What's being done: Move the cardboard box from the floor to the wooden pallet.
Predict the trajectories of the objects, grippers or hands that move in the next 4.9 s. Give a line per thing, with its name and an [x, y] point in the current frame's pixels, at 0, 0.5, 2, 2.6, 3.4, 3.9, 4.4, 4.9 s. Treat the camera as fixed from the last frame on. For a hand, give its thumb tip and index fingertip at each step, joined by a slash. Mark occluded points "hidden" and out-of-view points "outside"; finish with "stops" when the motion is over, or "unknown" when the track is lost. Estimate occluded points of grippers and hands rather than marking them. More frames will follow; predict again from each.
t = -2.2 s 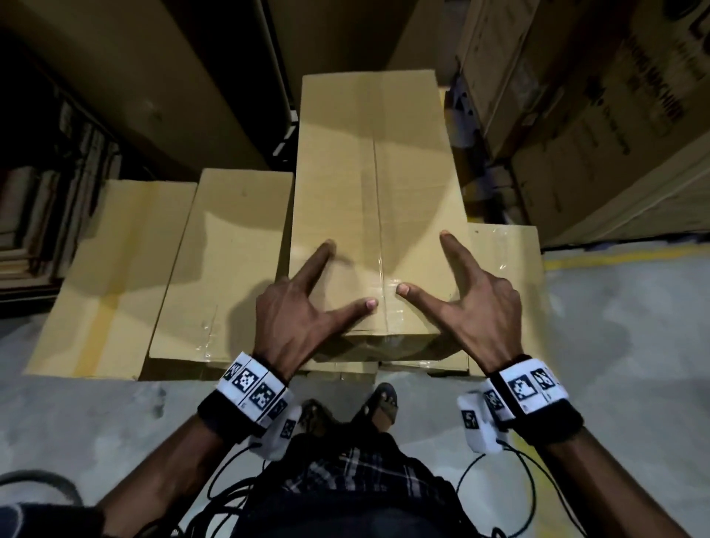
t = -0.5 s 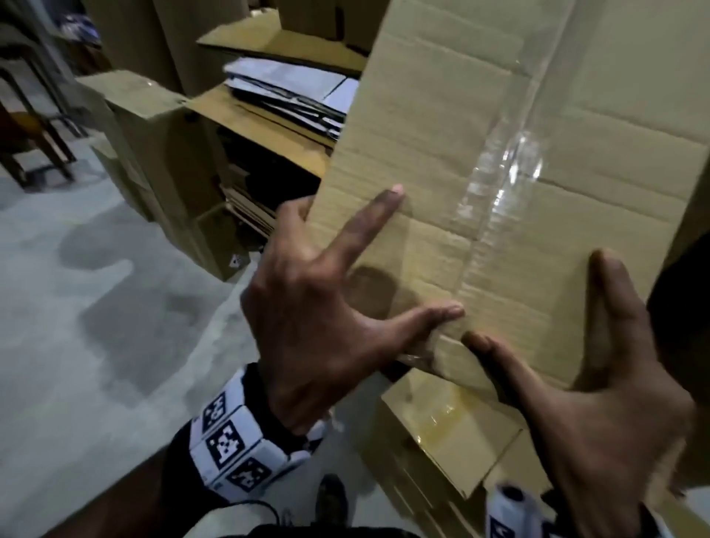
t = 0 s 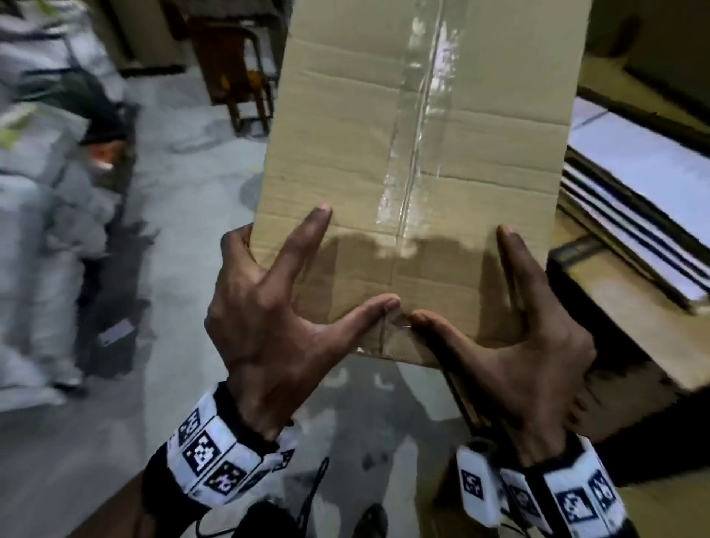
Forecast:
cardboard box with clear tape: [419, 150] outside hidden hidden outside outside outside outside
left hand: [400, 301]/[327, 211] [14, 236]/outside unknown
right hand: [418, 316]/[503, 231] [34, 234]/[79, 151] unknown

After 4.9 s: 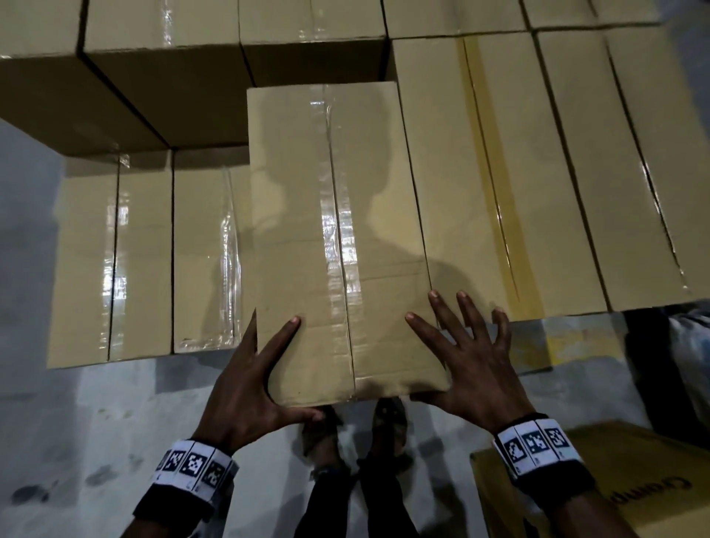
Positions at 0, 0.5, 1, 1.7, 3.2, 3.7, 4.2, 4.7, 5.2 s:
cardboard box with clear tape: [338, 235] [336, 206] [334, 195] [332, 190] [332, 179] [327, 178] [327, 178] [327, 178] hidden
left hand: [322, 425]/[295, 319] [318, 383]/[294, 282] [317, 366]/[293, 268] [316, 360]/[292, 264] [311, 359]/[277, 271] [201, 513]/[167, 424] outside unknown
right hand: [409, 403]/[412, 316] [409, 369]/[407, 281] [408, 354]/[404, 265] [408, 349]/[405, 260] [417, 344]/[407, 259] [420, 477]/[423, 338] outside outside outside

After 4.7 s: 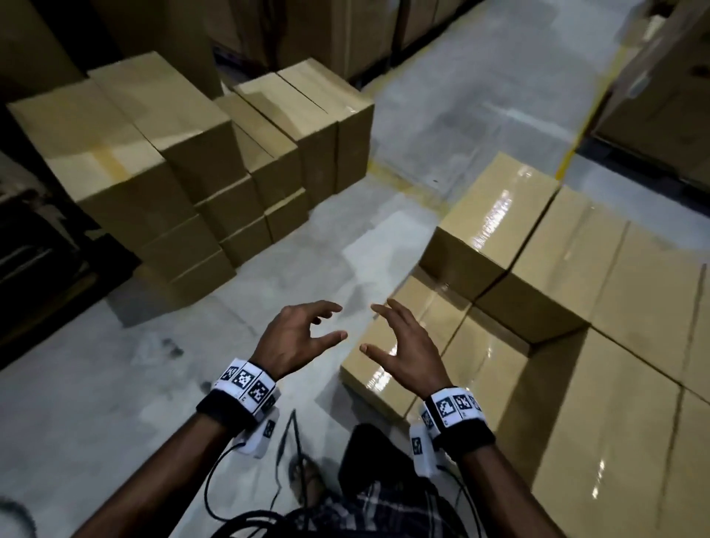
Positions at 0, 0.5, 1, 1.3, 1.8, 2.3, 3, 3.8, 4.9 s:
cardboard box with short clear tape strips: [161, 108] [161, 108] [161, 108] [161, 108] [169, 117] [168, 112] [170, 112] [179, 27] [291, 21]
left hand: [347, 334]/[340, 311] [276, 192]/[269, 181] [222, 123]/[206, 115] [184, 126]/[161, 124] [178, 125]/[158, 130] [197, 114]/[177, 125] [191, 103]/[163, 108] [183, 15]/[143, 7] [183, 47]/[188, 2]
right hand: [363, 346]/[373, 307] [300, 192]/[309, 172] [237, 117]/[243, 98] [205, 103]/[210, 89] [202, 112]/[220, 105] [207, 106]/[220, 100] [205, 99]/[204, 86] [196, 12]/outside [202, 59]/[263, 28]

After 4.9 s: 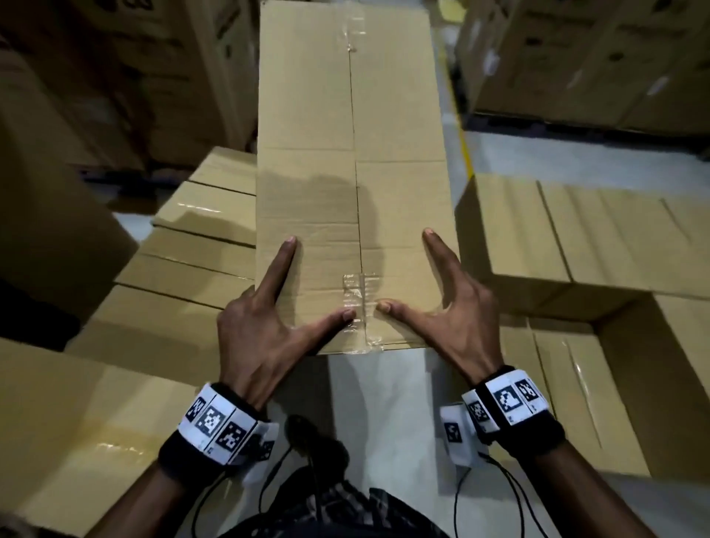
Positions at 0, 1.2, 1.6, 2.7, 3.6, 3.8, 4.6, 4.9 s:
cardboard box with short clear tape strips: [356, 172] outside outside [697, 427] [672, 422] [664, 419] [653, 384] [650, 382]
left hand: [353, 309]/[288, 233] outside outside outside/[697, 471] outside/[677, 481] outside/[680, 483] [700, 502]/[665, 433] [694, 497]/[662, 429]
right hand: [382, 308]/[432, 227] outside outside outside outside outside outside outside/[709, 435]

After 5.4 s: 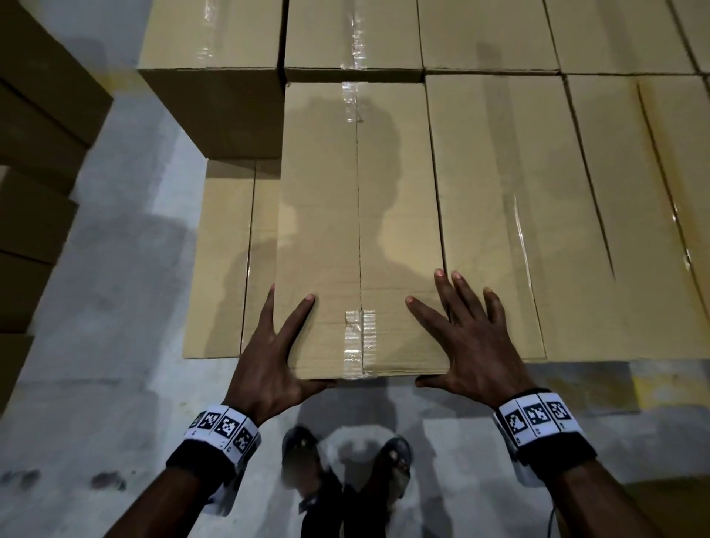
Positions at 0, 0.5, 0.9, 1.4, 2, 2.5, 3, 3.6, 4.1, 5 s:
cardboard box with short clear tape strips: [359, 222] [360, 222] [361, 223] [362, 218] [362, 211] [359, 207] [357, 204] [363, 207] stops
left hand: [338, 387]/[311, 296] [323, 381]/[314, 305] [315, 389]/[318, 319] [311, 380]/[315, 320] [310, 368]/[314, 310] [313, 369]/[303, 307] [308, 384]/[301, 307] [165, 491]/[160, 399] outside outside
right hand: [416, 389]/[412, 296] [418, 383]/[409, 298] [403, 387]/[392, 308] [408, 390]/[386, 307] [408, 377]/[383, 295] [426, 372]/[446, 289] [433, 371]/[453, 290] [440, 439]/[505, 304] outside outside

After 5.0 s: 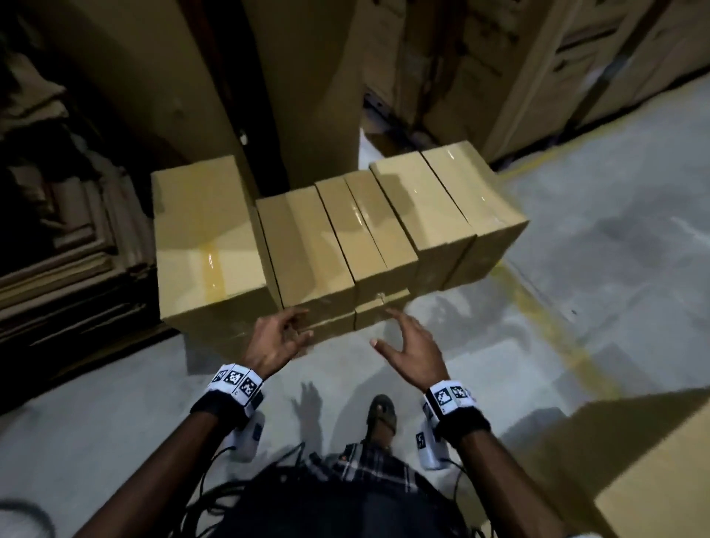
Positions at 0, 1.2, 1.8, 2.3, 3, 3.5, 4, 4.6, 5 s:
cardboard box with yellow-brown tape: [209, 238] [223, 244] [235, 231] [282, 209] [355, 298] [411, 464] outside outside outside
left hand: [312, 335]/[308, 311] [192, 271]/[174, 251] [204, 245]/[178, 227] [236, 247]/[210, 211] [274, 473]/[252, 368] outside outside outside outside
right hand: [372, 339]/[390, 311] [216, 262]/[235, 236] [221, 245]/[250, 216] [256, 248]/[297, 210] [300, 483]/[387, 413] outside outside outside outside

